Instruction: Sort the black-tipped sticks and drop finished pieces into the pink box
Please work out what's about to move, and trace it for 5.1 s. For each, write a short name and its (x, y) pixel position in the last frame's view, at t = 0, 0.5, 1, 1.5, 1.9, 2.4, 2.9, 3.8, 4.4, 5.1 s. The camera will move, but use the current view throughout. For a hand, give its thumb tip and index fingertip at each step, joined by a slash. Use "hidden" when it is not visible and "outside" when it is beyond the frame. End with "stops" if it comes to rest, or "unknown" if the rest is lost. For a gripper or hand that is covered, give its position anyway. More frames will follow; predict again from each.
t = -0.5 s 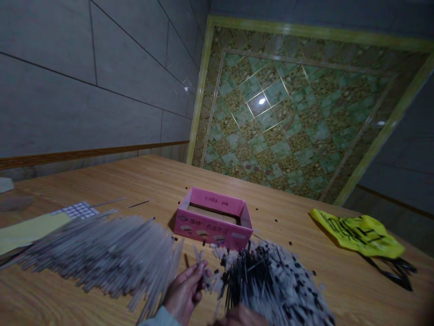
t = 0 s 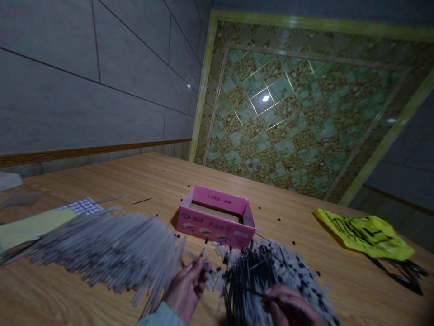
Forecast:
translucent plastic tube: (199, 265) (206, 271) (199, 262) (199, 263) (200, 262) (202, 266) (203, 268) (204, 270) stops
thin black stick: hidden hidden (234, 265) (224, 267) (224, 268) (241, 272) (239, 276) (232, 280) (224, 279) (223, 284)
left hand: (206, 262)/(205, 261) (212, 268)/(207, 267) (200, 261)/(202, 259) (201, 264)/(202, 260) (202, 264)/(202, 260) (210, 265)/(207, 264) (213, 266)/(209, 267) (213, 267)/(209, 271) (212, 266)/(209, 271) (214, 269)/(211, 276)

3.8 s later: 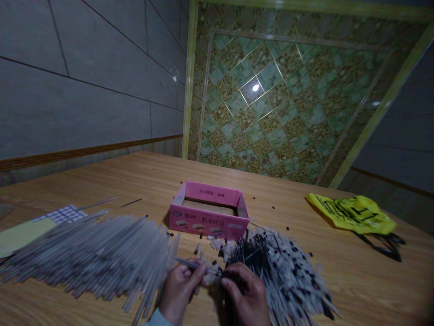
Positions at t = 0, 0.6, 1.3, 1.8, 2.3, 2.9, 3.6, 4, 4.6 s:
translucent plastic tube: (197, 266) (196, 266) (197, 268) (197, 268) (195, 263) (203, 271) (224, 280) stops
thin black stick: (225, 273) (218, 273) (216, 278) hidden hidden hidden hidden hidden hidden
left hand: (205, 263)/(203, 266) (204, 262)/(203, 267) (207, 265)/(205, 271) (205, 264)/(204, 270) (202, 258)/(206, 266) (209, 266)/(210, 276) (220, 299)/(219, 322) (218, 298)/(218, 318) (217, 296)/(213, 316)
right hand: (225, 279)/(223, 280) (222, 278)/(220, 274) (224, 277)/(224, 294) (221, 280)/(222, 290) (232, 254)/(231, 260) (227, 253)/(228, 252) (232, 254)/(230, 249) (232, 256)/(231, 249) (237, 261)/(230, 257)

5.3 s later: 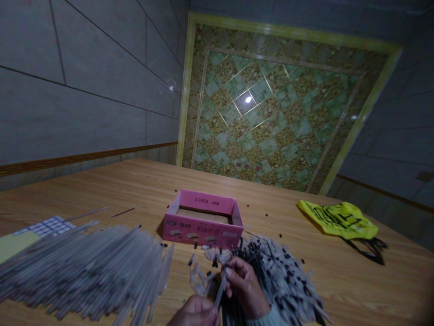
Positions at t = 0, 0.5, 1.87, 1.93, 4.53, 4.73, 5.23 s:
translucent plastic tube: (221, 289) (217, 285) (208, 280) (205, 271) hidden hidden hidden
translucent plastic tube: hidden hidden hidden hidden (169, 293) (207, 252) (198, 274)
right hand: (227, 270)/(228, 272) (222, 267)/(223, 271) (214, 251)/(219, 248) (220, 233)/(224, 233) (180, 276)/(179, 272) (206, 252)/(205, 251) (205, 282)/(202, 287)

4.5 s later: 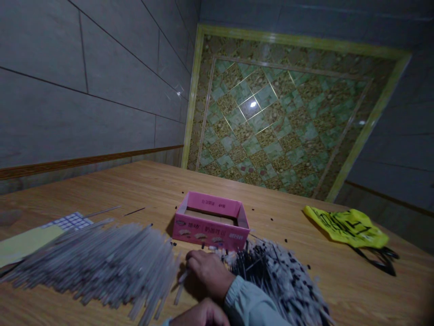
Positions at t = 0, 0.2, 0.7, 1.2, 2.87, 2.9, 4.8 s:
translucent plastic tube: (181, 287) (216, 251) (208, 271) (199, 287) (201, 282) (201, 282) (204, 271)
left hand: outside (223, 291)/(224, 308) (214, 275)/(217, 283) (203, 266)/(205, 273) (199, 262)/(202, 267) (199, 262)/(202, 267) (194, 265)/(196, 261)
right hand: (191, 271)/(189, 268) (215, 251)/(214, 250) (214, 278)/(212, 282) (232, 263)/(227, 256) outside outside unknown

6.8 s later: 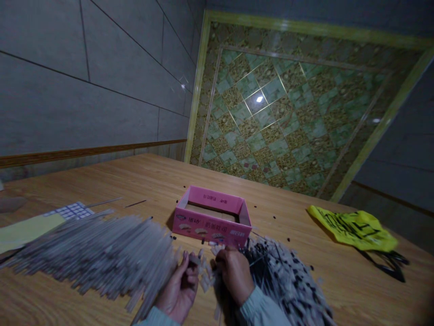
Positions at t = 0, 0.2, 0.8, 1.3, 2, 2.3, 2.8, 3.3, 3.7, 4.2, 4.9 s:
translucent plastic tube: (193, 259) (193, 259) (194, 260) (198, 263) (199, 264) (199, 264) (201, 265) (199, 266) (199, 266) (200, 267) (196, 263)
thin black stick: hidden hidden (218, 267) (228, 274) (226, 277) (225, 278) (224, 278) (219, 278) (220, 279) hidden hidden
left hand: (190, 257)/(191, 255) (190, 257)/(191, 256) (193, 256)/(193, 256) (198, 257)/(200, 260) (200, 258)/(201, 262) (202, 258)/(201, 268) (203, 260)/(205, 267) (201, 261)/(201, 272) (203, 260)/(204, 270) (205, 260)/(205, 269) (198, 258)/(201, 259)
right hand: (221, 262)/(218, 265) (218, 262)/(216, 265) (219, 272)/(218, 271) (225, 280)/(225, 276) (222, 282)/(221, 283) (222, 282)/(222, 282) (226, 276)/(221, 290) (222, 281)/(220, 284) (219, 283)/(218, 292) (222, 278)/(221, 302) (219, 282)/(212, 283)

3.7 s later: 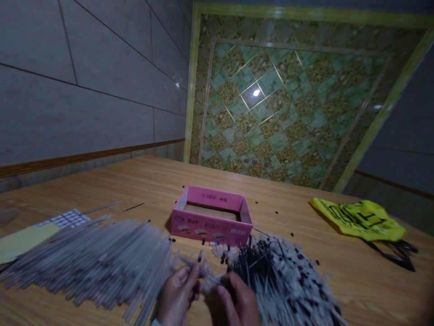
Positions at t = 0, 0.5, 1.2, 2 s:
translucent plastic tube: (199, 270) (199, 271) (195, 266) (199, 284)
left hand: (202, 263)/(204, 274) (203, 264)/(205, 272) (197, 262)/(200, 261) (205, 267)/(211, 267)
right hand: (220, 287)/(219, 296) (223, 281)/(223, 306) (221, 285)/(213, 286) (228, 286)/(221, 288)

